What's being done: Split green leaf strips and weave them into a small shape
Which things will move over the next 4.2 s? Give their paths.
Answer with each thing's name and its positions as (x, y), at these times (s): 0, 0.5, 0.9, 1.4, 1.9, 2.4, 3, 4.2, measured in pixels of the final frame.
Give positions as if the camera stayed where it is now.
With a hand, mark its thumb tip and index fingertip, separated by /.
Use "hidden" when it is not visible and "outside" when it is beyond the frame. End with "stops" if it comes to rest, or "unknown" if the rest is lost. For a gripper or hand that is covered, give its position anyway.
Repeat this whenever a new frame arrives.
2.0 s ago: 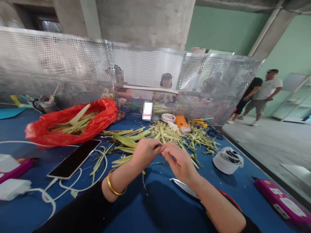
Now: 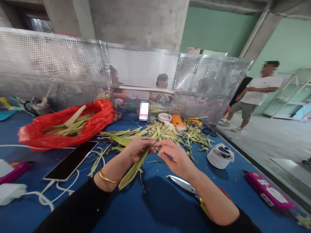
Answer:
scissors with red and yellow handles: (195, 191) (196, 181) (211, 175) stops
bunch of long green leaf strips: (135, 168) (139, 171) (140, 182) (135, 188) (126, 193) (132, 200) (127, 203) (132, 196)
left hand: (156, 143)/(156, 142) (156, 142)/(155, 141) (156, 148)/(156, 148) (154, 160)/(154, 159) (153, 184)/(156, 185) (155, 182)/(147, 182) (149, 166)/(147, 170) (162, 165)/(160, 170)
right hand: (162, 153)/(161, 159) (199, 183)/(195, 183) (159, 156)/(157, 150) (157, 156)/(157, 164) (161, 163)/(163, 170) (162, 169)/(163, 174) (158, 169)/(159, 175) (167, 151)/(163, 149)

